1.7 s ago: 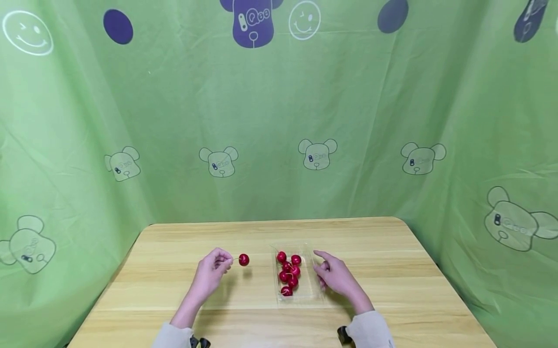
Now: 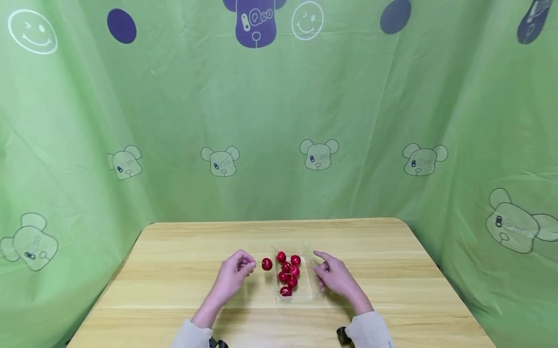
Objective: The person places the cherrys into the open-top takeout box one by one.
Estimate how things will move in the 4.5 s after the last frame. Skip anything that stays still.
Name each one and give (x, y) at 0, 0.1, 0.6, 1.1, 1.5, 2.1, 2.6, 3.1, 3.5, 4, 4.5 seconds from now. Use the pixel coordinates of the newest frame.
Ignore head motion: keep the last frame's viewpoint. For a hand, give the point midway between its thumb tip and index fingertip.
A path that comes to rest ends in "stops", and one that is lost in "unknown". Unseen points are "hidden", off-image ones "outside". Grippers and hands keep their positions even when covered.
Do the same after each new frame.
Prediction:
red cherry with stem: (267, 264) (269, 264) (273, 266) (282, 270) (286, 275) (291, 284) (294, 288) stops
left hand: (269, 262) (270, 262) (275, 264) (283, 267) (288, 272) (293, 280) (296, 282) stops

